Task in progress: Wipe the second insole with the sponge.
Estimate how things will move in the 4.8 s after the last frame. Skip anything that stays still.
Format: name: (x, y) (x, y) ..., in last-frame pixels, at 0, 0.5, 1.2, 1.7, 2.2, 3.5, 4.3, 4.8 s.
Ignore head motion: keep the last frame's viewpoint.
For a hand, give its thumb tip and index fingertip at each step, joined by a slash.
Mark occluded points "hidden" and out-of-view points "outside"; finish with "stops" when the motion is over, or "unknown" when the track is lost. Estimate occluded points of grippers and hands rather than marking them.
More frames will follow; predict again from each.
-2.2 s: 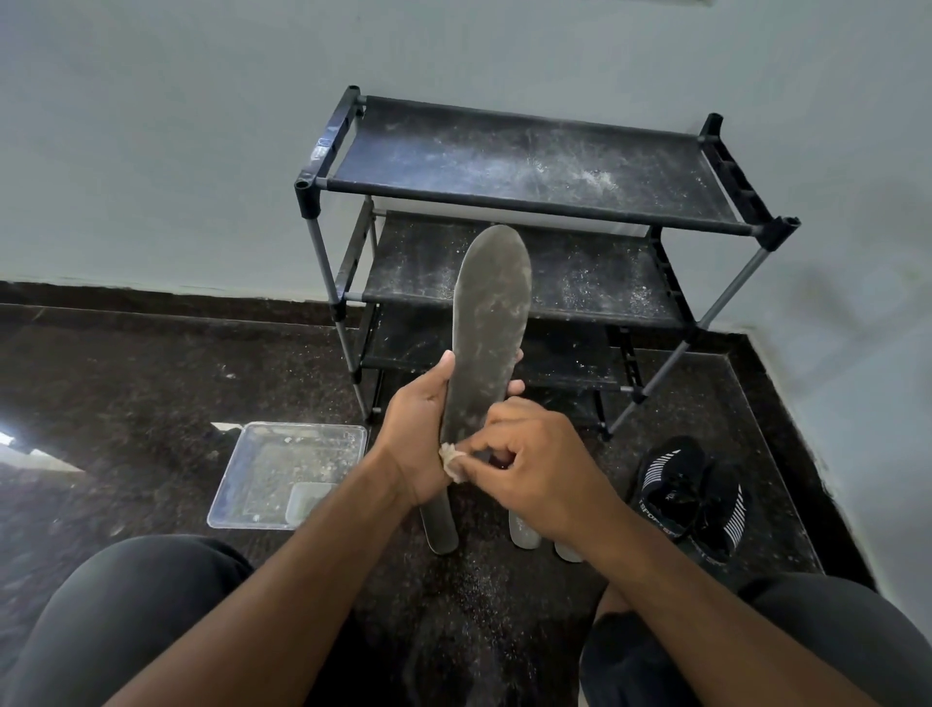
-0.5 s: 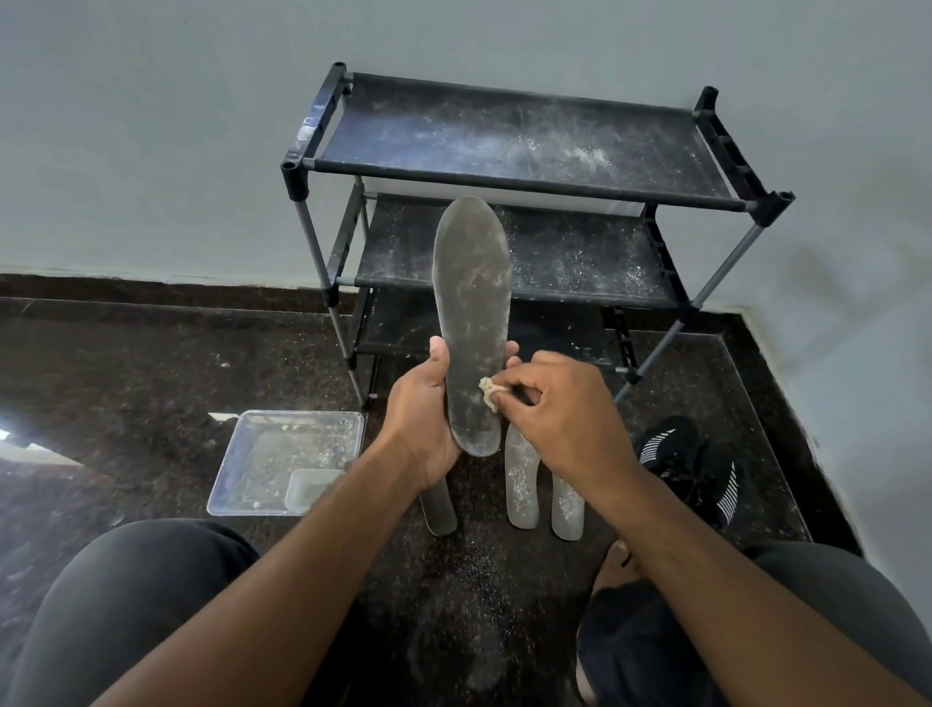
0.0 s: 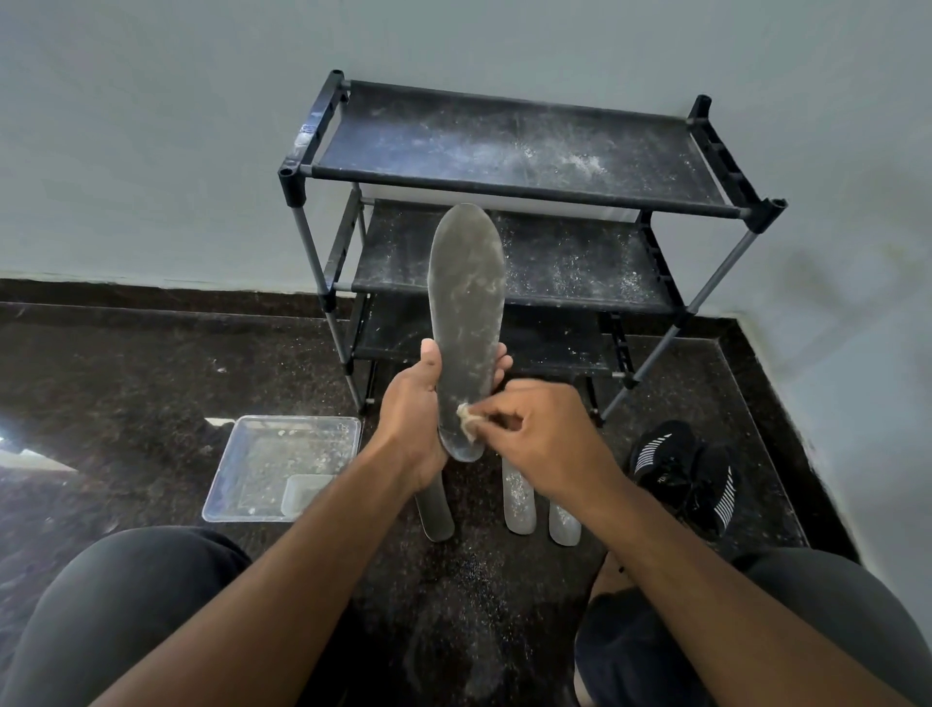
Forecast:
dark grey insole: (466, 331) (475, 335) (479, 332) (473, 333) (442, 320) (460, 320) (462, 317) (473, 321)
small beige sponge: (466, 418) (476, 401) (491, 383) (472, 400) (460, 420) (453, 439) (445, 436) (456, 417)
left hand: (428, 344)/(494, 361) (436, 349)/(499, 365) (439, 347)/(490, 365) (431, 348)/(486, 368) (402, 332)/(466, 339) (420, 337)/(485, 344) (421, 338)/(486, 345) (434, 339)/(494, 351)
right hand: (465, 417)/(462, 409) (477, 398)/(474, 389) (490, 382)/(487, 374) (472, 406)/(469, 394) (459, 415)/(456, 412) (450, 427)/(445, 430) (446, 433)/(446, 432) (455, 413)/(459, 422)

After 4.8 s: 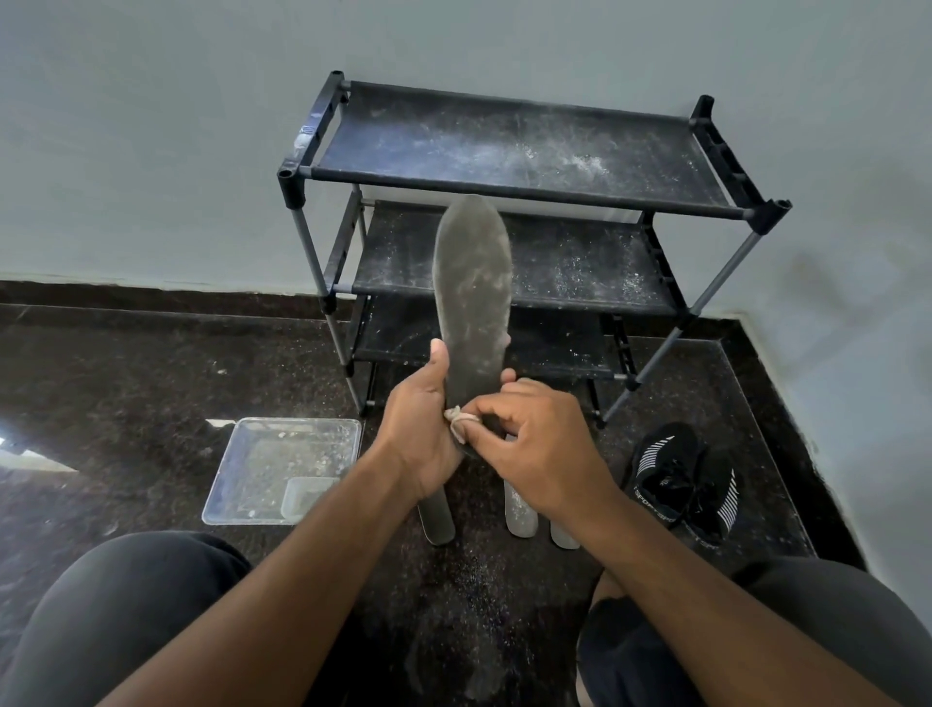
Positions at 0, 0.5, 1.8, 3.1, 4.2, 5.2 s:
dark grey insole: (473, 324) (475, 327) (478, 352) (508, 404) (510, 413) (538, 445)
small beige sponge: (456, 421) (457, 416) (483, 410) (504, 396) (490, 405) (545, 357)
left hand: (434, 342)/(495, 354) (435, 343)/(504, 360) (447, 362)/(511, 378) (492, 402)/(527, 397) (470, 356)/(544, 365) (502, 379)/(563, 380)
right hand: (455, 417)/(459, 426) (456, 413)/(458, 422) (480, 404)/(488, 423) (499, 394)/(505, 395) (490, 399)/(491, 404) (548, 350)/(545, 351)

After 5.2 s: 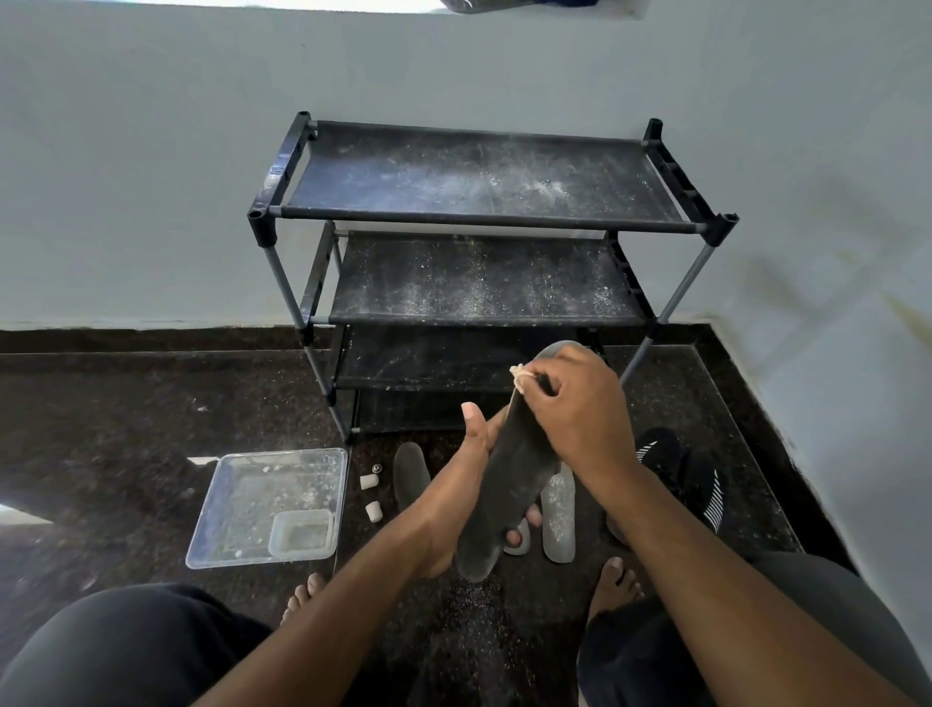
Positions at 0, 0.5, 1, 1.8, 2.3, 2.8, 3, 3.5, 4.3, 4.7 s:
dark grey insole: (515, 464) (491, 439) (482, 401) (458, 383) (438, 378) (447, 376) (448, 374) (441, 376) (475, 399) (484, 413)
small beige sponge: (518, 376) (476, 409) (461, 428) (437, 472) (439, 487) (456, 469) (452, 458) (451, 476) (504, 390) (519, 383)
left hand: (476, 402)/(536, 398) (447, 386)/(516, 388) (407, 375)/(484, 379) (405, 380)/(468, 383) (398, 375)/(465, 378) (408, 380)/(468, 390) (407, 377)/(467, 386) (402, 376)/(459, 384) (448, 392)/(484, 400) (463, 395)/(499, 409)
right hand: (521, 370)/(518, 371) (476, 404)/(473, 403) (456, 426)/(460, 429) (430, 467)/(437, 471) (437, 487)/(441, 489) (449, 462)/(462, 473) (443, 455)/(452, 461) (447, 475)/(463, 483) (505, 385)/(512, 395) (519, 376)/(523, 386)

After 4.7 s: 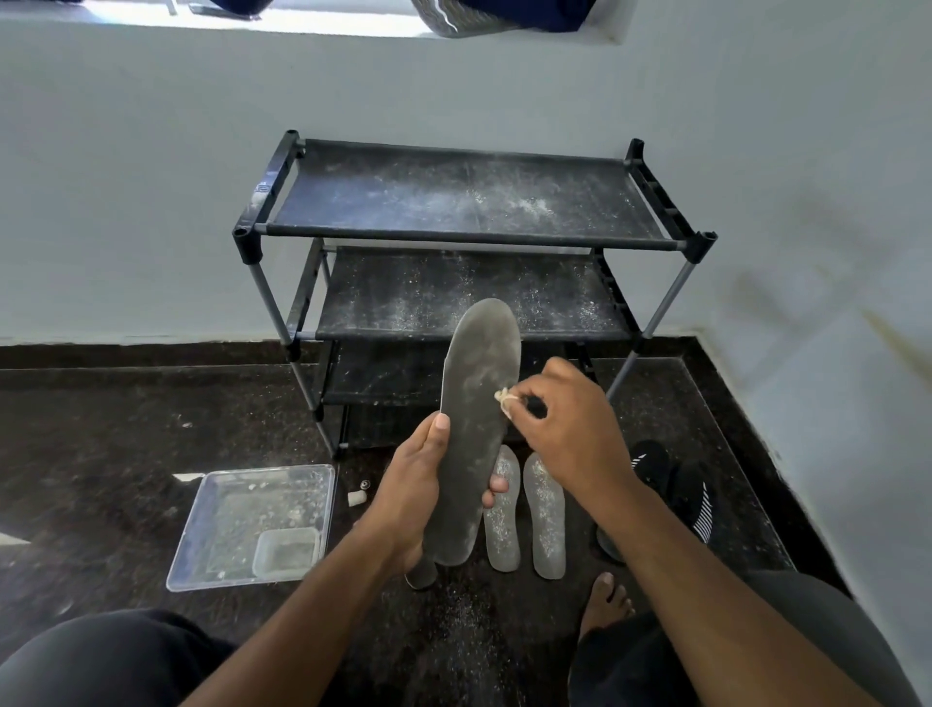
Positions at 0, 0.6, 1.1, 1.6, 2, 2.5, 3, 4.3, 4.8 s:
dark grey insole: (469, 430) (458, 457) (470, 478) (468, 484) (463, 488) (476, 498) (477, 507) (477, 505) (468, 490)
small beige sponge: (504, 399) (461, 452) (487, 408) (468, 424) (456, 434) (494, 395) (482, 403) (495, 386) (511, 389)
left hand: (448, 412)/(483, 426) (441, 421)/(481, 421) (434, 413)/(492, 439) (438, 418)/(494, 436) (438, 422)/(491, 426) (448, 425)/(505, 439) (466, 431)/(509, 433) (471, 432)/(512, 426) (459, 420)/(504, 415)
right hand: (503, 393)/(508, 402) (460, 452)/(458, 449) (485, 406)/(488, 417) (470, 418)/(476, 433) (456, 435)/(457, 436) (495, 397)/(496, 397) (481, 404)/(478, 397) (500, 384)/(499, 381) (512, 382)/(511, 387)

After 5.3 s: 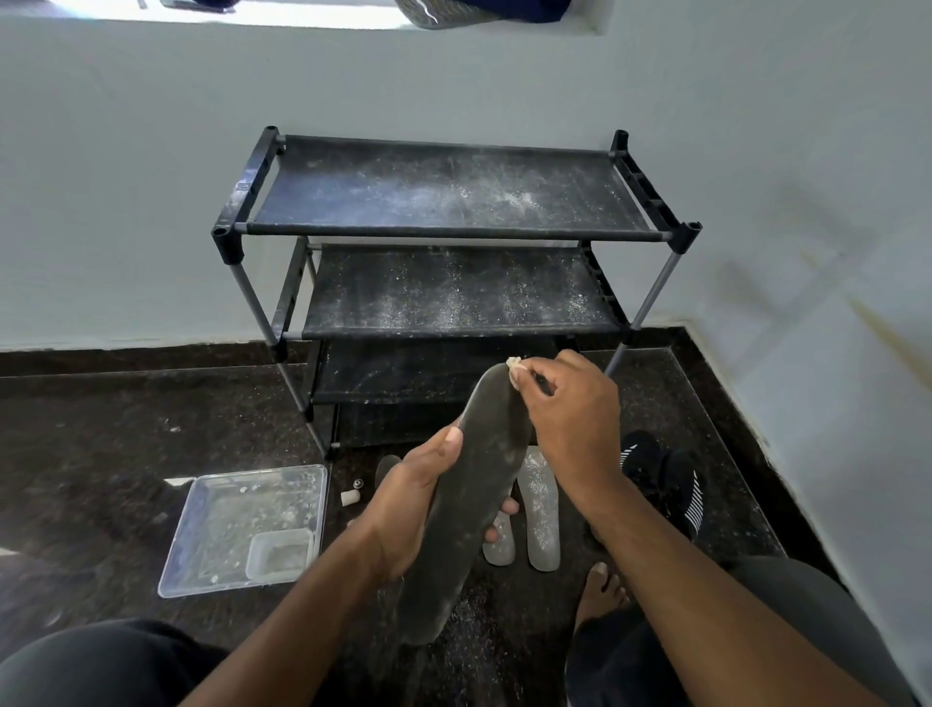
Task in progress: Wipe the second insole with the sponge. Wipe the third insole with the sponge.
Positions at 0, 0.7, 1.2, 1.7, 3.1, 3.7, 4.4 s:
dark grey insole: (466, 500) (433, 473) (427, 459) (428, 491) (446, 523) (445, 531) (445, 531)
light grey dusty insole: (499, 525) (499, 525) (499, 525) (499, 525) (499, 525) (501, 440) (495, 430)
small beige sponge: (515, 369) (458, 432) (454, 441) (442, 498) (471, 521) (490, 514) (512, 506)
left hand: (462, 428)/(504, 419) (410, 404)/(453, 410) (392, 402)/(435, 404) (378, 451)/(412, 452) (429, 502)/(438, 502) (480, 491)/(483, 490) (471, 490)/(474, 496)
right hand: (515, 363)/(517, 366) (458, 424)/(467, 442) (451, 435)/(459, 444) (442, 490)/(446, 504) (466, 518)/(474, 523) (514, 498)/(518, 498) (510, 502)/(511, 505)

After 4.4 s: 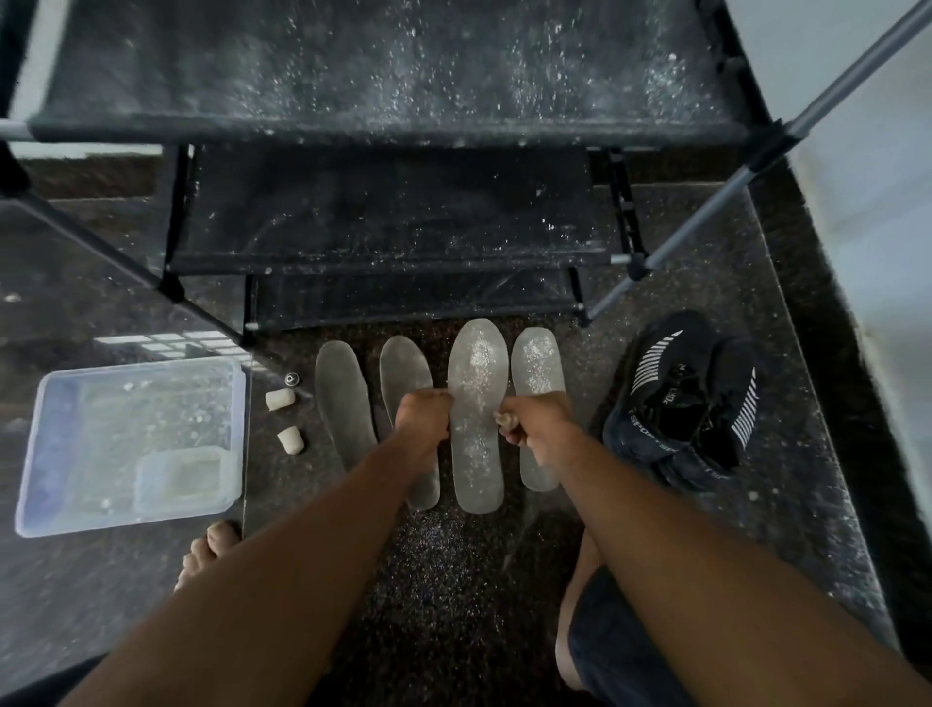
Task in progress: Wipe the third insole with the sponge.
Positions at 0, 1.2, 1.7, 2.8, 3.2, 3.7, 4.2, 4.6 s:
light grey dusty insole: (476, 415) (402, 448) (351, 350) (379, 384) (389, 432) (363, 435) (378, 426) (363, 418)
small beige sponge: (504, 421) (498, 506) (381, 488) (342, 678) outside outside outside outside
left hand: (447, 396)/(451, 401) (180, 366)/(456, 424) (35, 250)/(358, 279) (80, 352)/(383, 365) (59, 434)/(380, 423) (15, 438)/(365, 433) (90, 411)/(390, 413) (69, 406)/(386, 431)
right hand: (501, 415)/(502, 419) (450, 496)/(462, 498) (396, 511)/(338, 315) outside/(331, 637) unknown

